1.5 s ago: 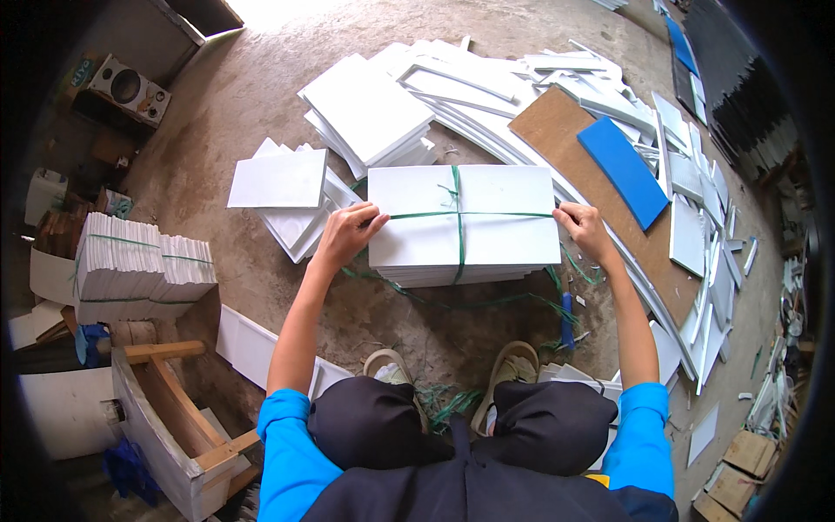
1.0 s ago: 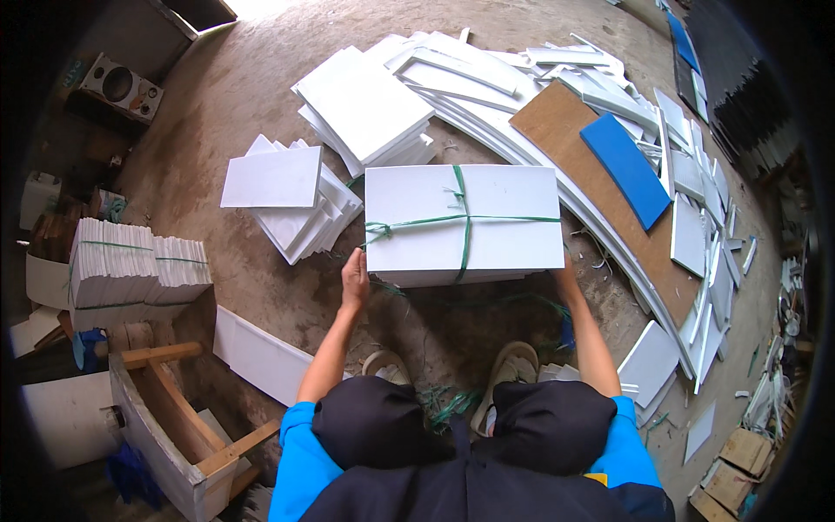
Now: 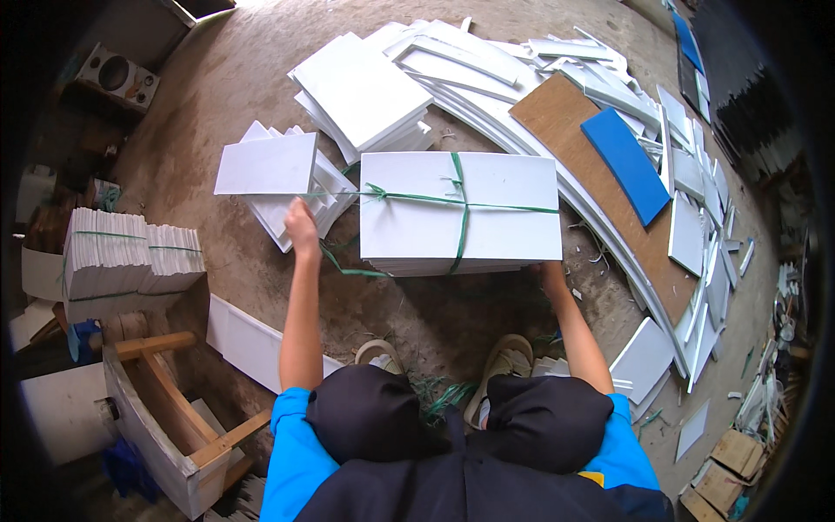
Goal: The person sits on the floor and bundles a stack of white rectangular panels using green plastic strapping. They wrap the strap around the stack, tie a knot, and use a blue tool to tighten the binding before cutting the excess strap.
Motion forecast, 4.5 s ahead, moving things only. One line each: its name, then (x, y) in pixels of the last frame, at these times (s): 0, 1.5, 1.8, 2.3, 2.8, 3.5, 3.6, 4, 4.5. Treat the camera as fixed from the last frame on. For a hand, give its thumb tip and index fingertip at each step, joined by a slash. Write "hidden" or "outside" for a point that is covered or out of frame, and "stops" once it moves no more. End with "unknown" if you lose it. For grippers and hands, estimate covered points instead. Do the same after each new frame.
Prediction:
stack of white rectangular panels: (459, 213) (462, 214) (460, 217) (469, 222) (477, 211) stops
green plastic strap: (459, 202) (377, 248) (366, 232) (402, 295) (382, 282) (387, 228) (401, 217) (428, 219) (429, 221)
left hand: (302, 203)/(312, 214) (371, 250)/(374, 264) (395, 287)/(383, 280) (387, 240)/(370, 246) (395, 190)/(369, 212) (439, 216)/(424, 215) (446, 224)/(429, 220) (438, 245)/(431, 216) (448, 244)/(431, 218)
right hand: (540, 239)/(532, 236) (561, 237)/(552, 242) (537, 270)/(545, 253) (551, 240)/(560, 233) (561, 181)/(557, 199) (595, 185)/(592, 195) (603, 183)/(597, 192) (600, 188)/(578, 183) (528, 235)/(531, 250)

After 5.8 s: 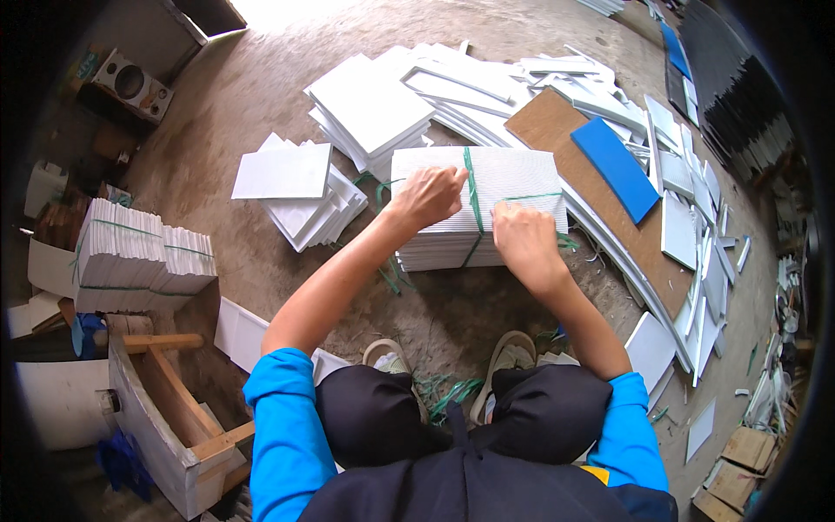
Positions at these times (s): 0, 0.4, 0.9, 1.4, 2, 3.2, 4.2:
green plastic strap: (511, 198) (488, 196) (484, 198) (484, 199) (480, 186) (480, 190) (475, 193)
left hand: (460, 195)/(456, 180) (477, 204)/(479, 195) (476, 203)/(472, 193) (481, 195)/(466, 189) (475, 187)/(469, 189) (473, 201)/(468, 197) (465, 207)/(465, 200)
right hand: (498, 215)/(506, 219) (507, 205)/(508, 200) (494, 207)/(494, 197) (495, 206)/(494, 199) (490, 192)/(490, 185) (479, 189)/(488, 167) (473, 189)/(497, 147)

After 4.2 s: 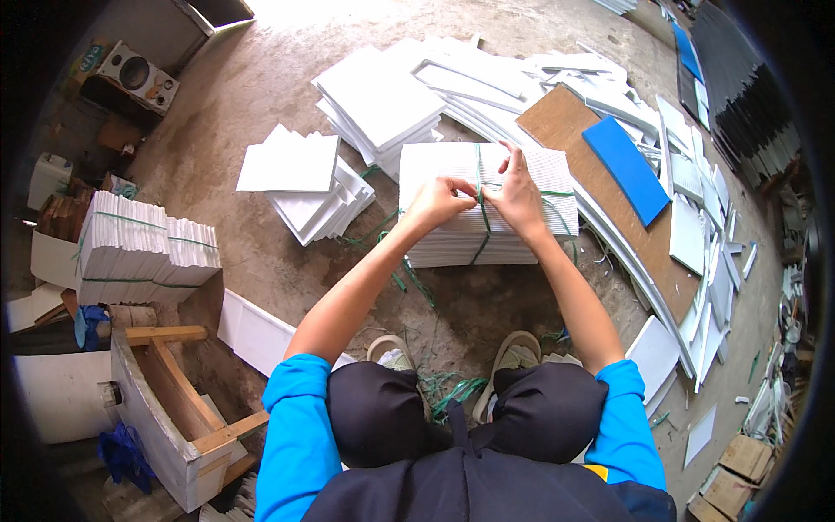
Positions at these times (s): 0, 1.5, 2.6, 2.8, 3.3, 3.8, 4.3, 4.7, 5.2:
left hand: (472, 204)/(472, 197) (480, 193)/(475, 186) (487, 193)/(482, 186) (488, 185)/(486, 187) (411, 144)/(421, 149) (478, 141)/(482, 154) (457, 152)/(460, 168) (474, 181)/(470, 179) (492, 191)/(489, 183)
right hand: (481, 186)/(506, 143) (485, 180)/(506, 142) (487, 201)/(499, 171) (489, 202)/(498, 170) (492, 193)/(498, 166) (494, 184)/(496, 155) (490, 182)/(497, 153) (490, 180)/(493, 151) (513, 173)/(513, 144)

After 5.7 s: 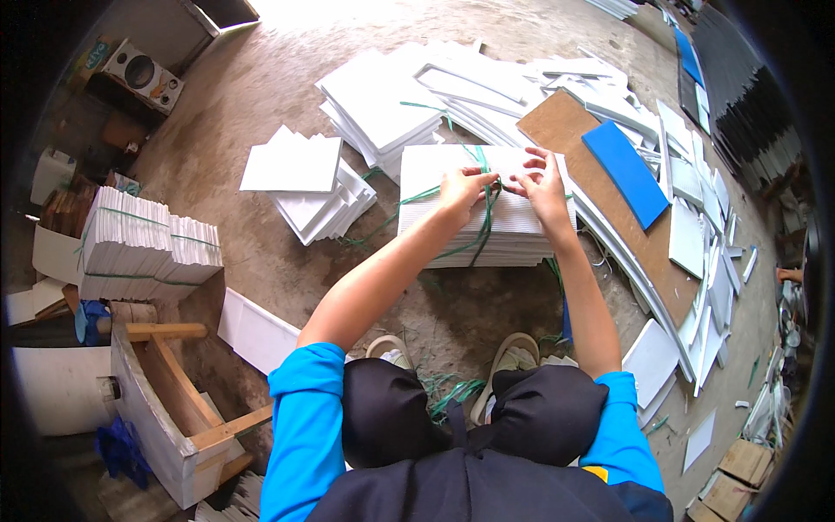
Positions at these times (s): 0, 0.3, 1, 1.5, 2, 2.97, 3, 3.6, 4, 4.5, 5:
green plastic strap: (493, 187) (492, 185) (488, 177) (485, 184) (478, 177) (481, 181) (482, 180) (475, 173) (486, 171) (483, 171) (496, 177)
left hand: (498, 175)/(483, 172) (493, 178)/(483, 170) (461, 166)/(463, 154) (463, 159)/(458, 151) (453, 152)/(450, 167) (474, 149)/(472, 160) (474, 148)/(470, 158) (469, 154)/(466, 169) (482, 157)/(469, 154) (468, 147)/(469, 156) (488, 144)/(488, 150)
right hand: (516, 175)/(525, 152) (500, 179)/(507, 159) (507, 166)/(503, 152) (520, 197)/(510, 174) (524, 155)/(534, 137) (508, 122)/(504, 98) (504, 139)/(499, 112) (486, 161)/(487, 128) (491, 155)/(502, 115) (528, 132)/(514, 105) (618, 160)/(637, 155)

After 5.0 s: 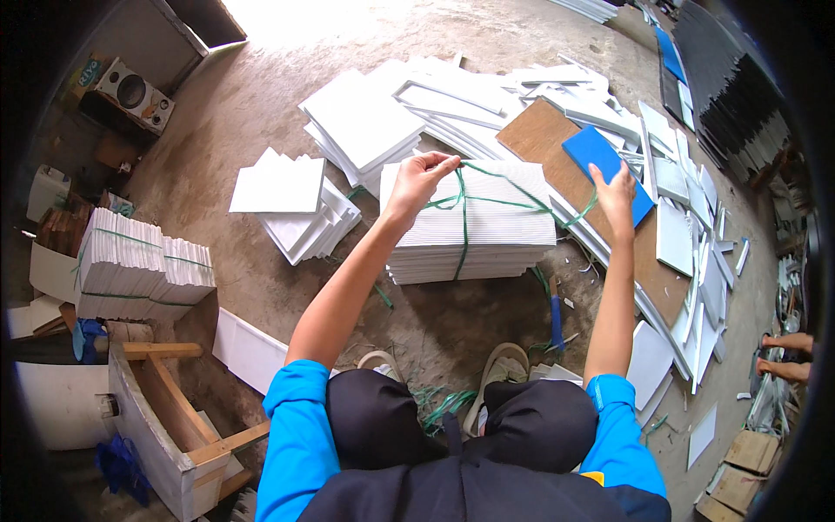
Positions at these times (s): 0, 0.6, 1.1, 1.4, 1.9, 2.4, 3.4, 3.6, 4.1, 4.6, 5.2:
green plastic strap: (465, 191) (454, 193) (458, 213) (458, 218) (460, 212) (463, 201) (459, 198) (459, 199) (456, 193) (457, 201) (457, 210)
left hand: (452, 160)/(453, 165) (418, 145)/(421, 167) (421, 196)/(403, 203) (411, 203)/(391, 206) (439, 205)/(434, 196) (466, 204)/(467, 201) (448, 197)/(444, 189) (450, 199)/(448, 190) (450, 190)/(437, 188) (431, 204)/(417, 203) (420, 198)/(410, 201)
right hand: (587, 161)/(606, 155) (503, 141)/(502, 177) (506, 171)/(525, 200) (503, 189)/(517, 215) (503, 192)/(509, 215) (469, 138)/(469, 132) (462, 193)/(468, 169) (458, 191)/(463, 162) (523, 153)/(497, 160) (576, 176)/(571, 207) (571, 198)/(563, 225)

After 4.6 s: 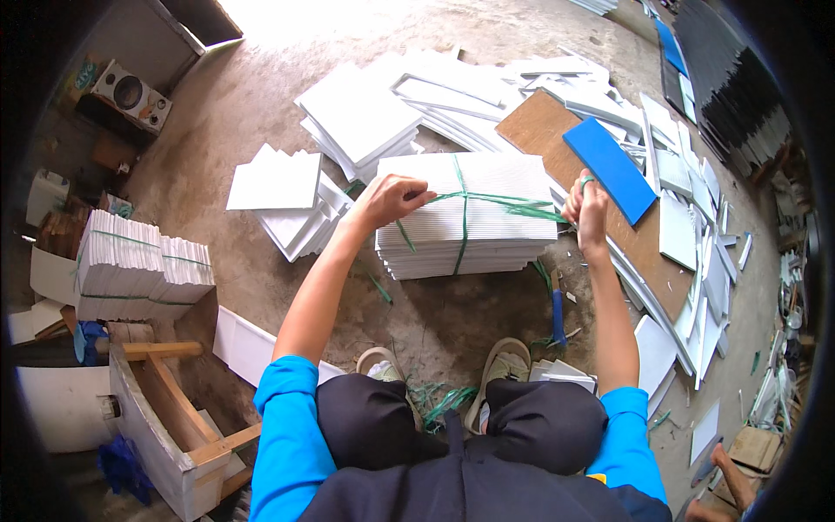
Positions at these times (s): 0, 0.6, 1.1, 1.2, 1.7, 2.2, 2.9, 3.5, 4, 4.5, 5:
green plastic strap: (465, 194) (465, 203) (467, 211) (468, 208) (441, 206) (441, 206) (465, 204) (467, 203) (462, 212) (465, 219) (466, 218)
blue-handled knife: (557, 309) (557, 309) (557, 309) (556, 307) (550, 299) (588, 279) (529, 203) (489, 238) (462, 238) (453, 244) (465, 301)
left hand: (437, 196)/(423, 196) (427, 191)/(417, 194) (496, 278)/(485, 283) (500, 309)/(492, 307) (548, 307)/(547, 298) (574, 288)/(582, 278) (497, 218)/(456, 218) (453, 210)/(441, 217) (439, 216)/(431, 226) (418, 227)/(415, 240) (427, 286)/(426, 274)
right hand: (586, 171)/(581, 203) (581, 193)/(573, 221) (514, 274)/(506, 274) (523, 288)/(520, 270) (550, 319)/(564, 301) (584, 294)/(595, 278) (526, 206)/(517, 204) (488, 243)/(488, 244) (463, 252)/(476, 238) (455, 257)/(462, 250) (475, 307)/(477, 292)

